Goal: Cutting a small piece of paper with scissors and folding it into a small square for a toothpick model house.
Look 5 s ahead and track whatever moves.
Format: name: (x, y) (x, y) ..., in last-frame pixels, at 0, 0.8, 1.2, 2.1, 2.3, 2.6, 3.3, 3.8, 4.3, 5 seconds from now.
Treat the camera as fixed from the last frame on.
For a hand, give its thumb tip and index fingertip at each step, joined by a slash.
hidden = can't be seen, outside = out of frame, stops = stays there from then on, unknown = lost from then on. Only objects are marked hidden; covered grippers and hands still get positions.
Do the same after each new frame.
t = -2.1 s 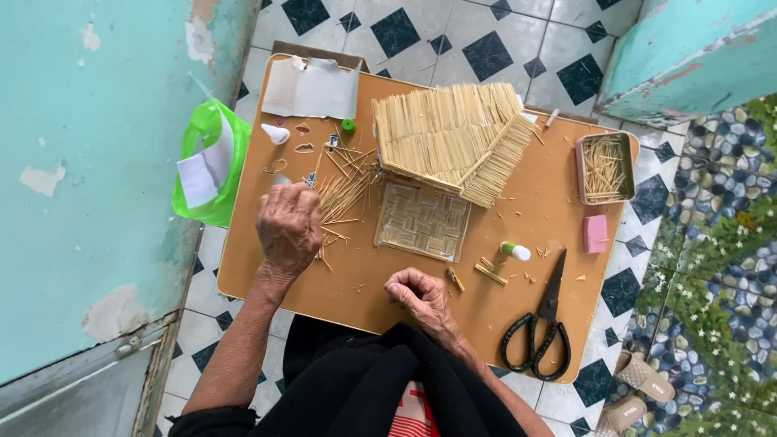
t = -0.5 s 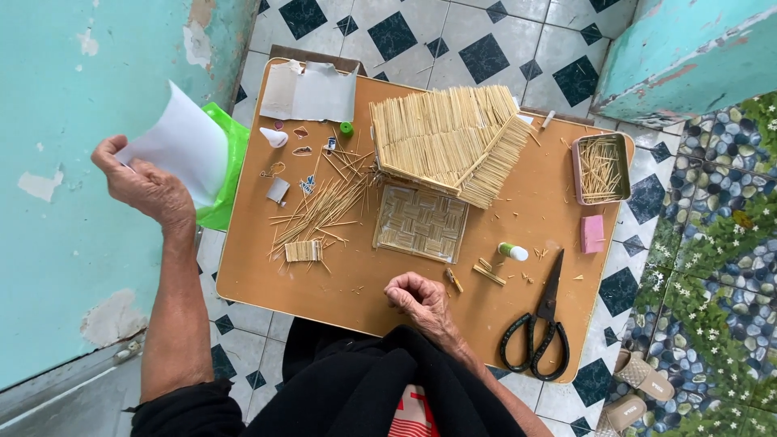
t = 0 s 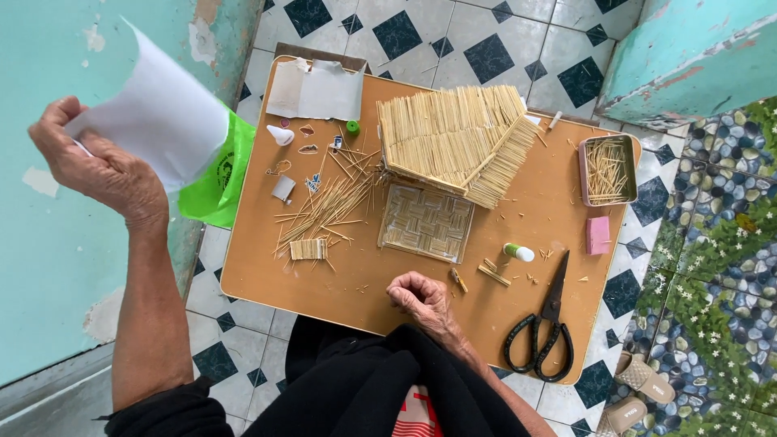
white paper sheet: (164, 115) (38, 315) (52, 340) (303, 322) (306, 323) (310, 335) (333, 341) (335, 334) stops
black scissors: (546, 319) (546, 319) (546, 319) (546, 319) (546, 319) (546, 319) (546, 319) (547, 316) (546, 317) (614, 343)
left hand: (91, 146)/(75, 108) (42, 138)/(21, 90) (239, 246)/(247, 227) (366, 264)/(365, 263) (373, 268)/(366, 266) (373, 278)/(364, 279) (397, 292)/(395, 294) (391, 278)/(391, 281) stops
right hand: (394, 290)/(391, 294) (393, 291)/(391, 296) (395, 294)/(391, 298) (369, 269)/(373, 263) (371, 269)/(376, 267) (374, 277)/(380, 278) (427, 311)/(430, 292) (527, 328)/(554, 323) (525, 338)/(563, 323) (580, 367)/(610, 329)

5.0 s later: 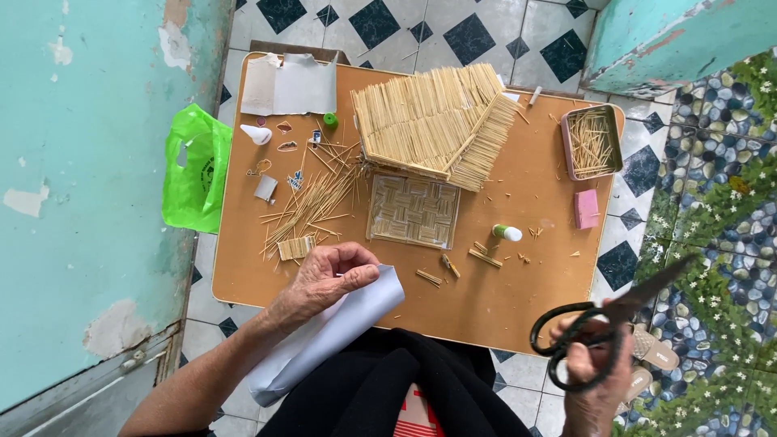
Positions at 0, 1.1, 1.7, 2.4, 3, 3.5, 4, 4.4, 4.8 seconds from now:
black scissors: (607, 318) (471, 312) (471, 292) (465, 282) (460, 280) (458, 284) (452, 285) (457, 294) (460, 299)
left hand: (378, 272)/(378, 274) (362, 282)/(369, 277) (377, 302)/(380, 289) (380, 304)/(380, 291) (385, 312)/(383, 291) (381, 312)/(385, 285) (379, 305)/(377, 282) (381, 306)/(367, 297) (370, 299)/(363, 297)
right hand: (576, 344)/(603, 304) (477, 331)/(475, 289) (491, 299)/(470, 273) (488, 281)/(459, 260) (474, 268)/(456, 263) (473, 267)/(460, 268) (469, 270)/(446, 265) (473, 297)/(450, 269) (476, 314)/(460, 277)

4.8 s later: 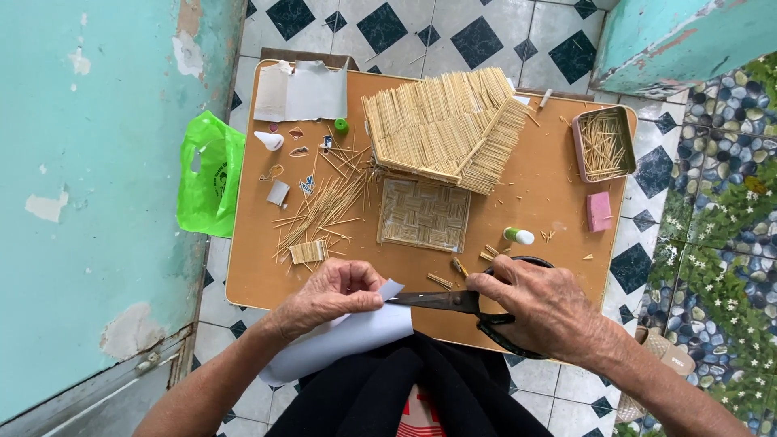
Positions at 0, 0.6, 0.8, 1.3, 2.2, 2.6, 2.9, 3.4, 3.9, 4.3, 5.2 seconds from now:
white paper sheet: (340, 340) (342, 336) (342, 335) (346, 333) (353, 331) (355, 331) (348, 317) (345, 301) (361, 312) (369, 307) (360, 314)
black scissors: (474, 302) (476, 306) (476, 306) (480, 310) (484, 309) (493, 315) (488, 310) (448, 282) (456, 282) (447, 281) (491, 297)
left hand: (383, 301)/(376, 300) (381, 297)/(374, 300) (381, 292)/(372, 299) (380, 298)/(369, 302) (391, 299)/(380, 304) (386, 301)/(375, 299) (390, 307)/(377, 297) (405, 307)/(398, 295) (390, 281)/(393, 282) (396, 283)/(395, 286) (389, 276)/(383, 279)
right hand: (489, 317)/(472, 280) (479, 335)/(473, 290) (474, 343)/(471, 294) (475, 349)/(473, 298) (479, 349)/(478, 297) (491, 357)/(480, 304) (461, 327)/(473, 284) (421, 285)/(443, 262) (421, 299)/(439, 266) (417, 285)/(447, 260) (479, 316)/(498, 276)

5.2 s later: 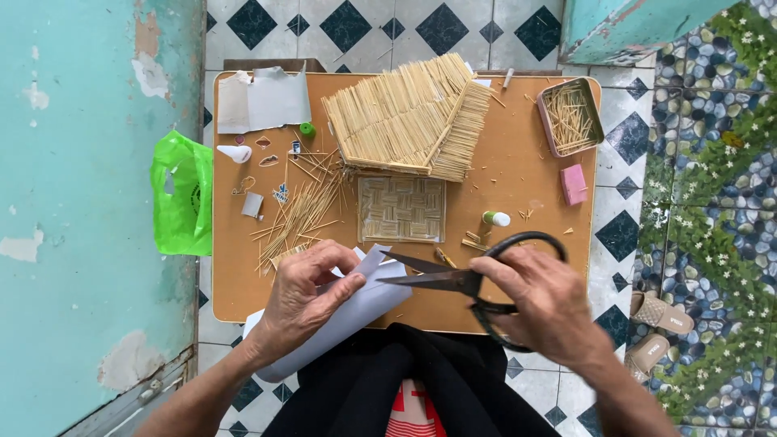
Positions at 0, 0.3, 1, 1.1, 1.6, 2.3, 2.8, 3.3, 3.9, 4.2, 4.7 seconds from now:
white paper sheet: (340, 316) (350, 317) (355, 327) (355, 326) (357, 330) (352, 333) (353, 336) (353, 337) (339, 318) stops
black scissors: (471, 282) (486, 284) (484, 289) (484, 288) (478, 288) (477, 289) (473, 292) (475, 292) (492, 302) (492, 316) (456, 327)
left hand: (365, 274)/(359, 278) (369, 276)/(361, 277) (371, 291)/(368, 281) (371, 292)/(369, 280) (378, 299)/(377, 292) (383, 301)/(378, 303) (386, 303)/(381, 307) (386, 317)/(373, 307) (349, 290)/(355, 282) (341, 287)/(350, 272) (343, 284)/(350, 270)
right hand: (462, 302)/(475, 260) (492, 296)/(487, 261) (511, 297)/(486, 263) (513, 293)/(487, 264) (507, 296)/(478, 265) (500, 290)/(480, 275) (491, 294)/(476, 279) (490, 295)/(481, 280) (497, 332)/(493, 287) (483, 361)/(485, 305) (448, 360)/(446, 320)

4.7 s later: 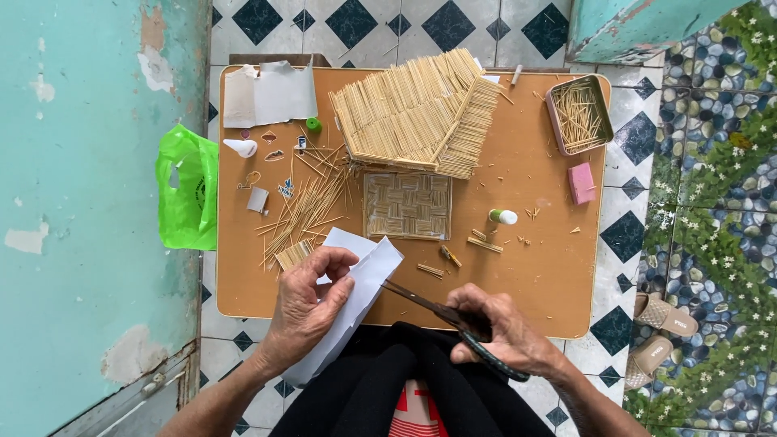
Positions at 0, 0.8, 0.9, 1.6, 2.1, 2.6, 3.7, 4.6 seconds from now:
white paper sheet: (344, 306) (353, 308) (353, 309) (359, 309) (359, 309) (359, 310) (359, 313) (360, 316)
left hand: (348, 278)/(356, 264) (362, 285)/(371, 272) (361, 285)/(370, 271) (364, 289)/(373, 274) (367, 291)/(376, 283) (364, 296)/(375, 271) (371, 291)/(381, 283) (374, 296)/(385, 292)
right hand: (453, 356)/(450, 317) (439, 359)/(449, 327) (438, 360)/(448, 327) (436, 362)/(447, 329) (441, 368)/(447, 332) (443, 375)/(447, 321) (426, 348)/(447, 304) (426, 344)/(445, 307)

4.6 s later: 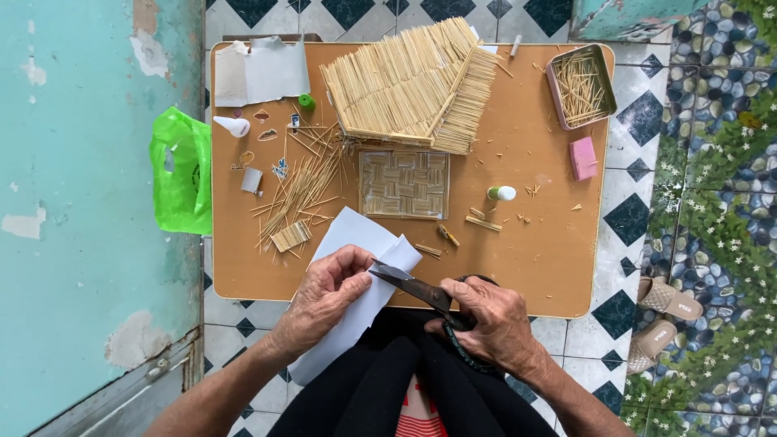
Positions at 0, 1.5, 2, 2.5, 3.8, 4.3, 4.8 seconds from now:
white paper sheet: (354, 295) (353, 291) (348, 292) (337, 287) (317, 298) (350, 272) (77, 171)
black scissors: (444, 301) (560, 240) (544, 232) (539, 229) stops
small cut piece of white paper: hidden (363, 257) (357, 265) (341, 273) (280, 305) (359, 341) (56, 254)
left hand: (369, 275)/(380, 271) (362, 257)/(365, 255) (360, 264)/(361, 261) (341, 274)/(350, 272) (253, 299)/(267, 305) (358, 338)/(363, 338) (73, 238)/(70, 237)
right hand: (423, 323)/(441, 287) (552, 267)/(583, 235) (531, 250)/(567, 228) (526, 257)/(559, 227) (392, 313)/(407, 302) (387, 271)/(400, 264) (371, 280)/(367, 259)

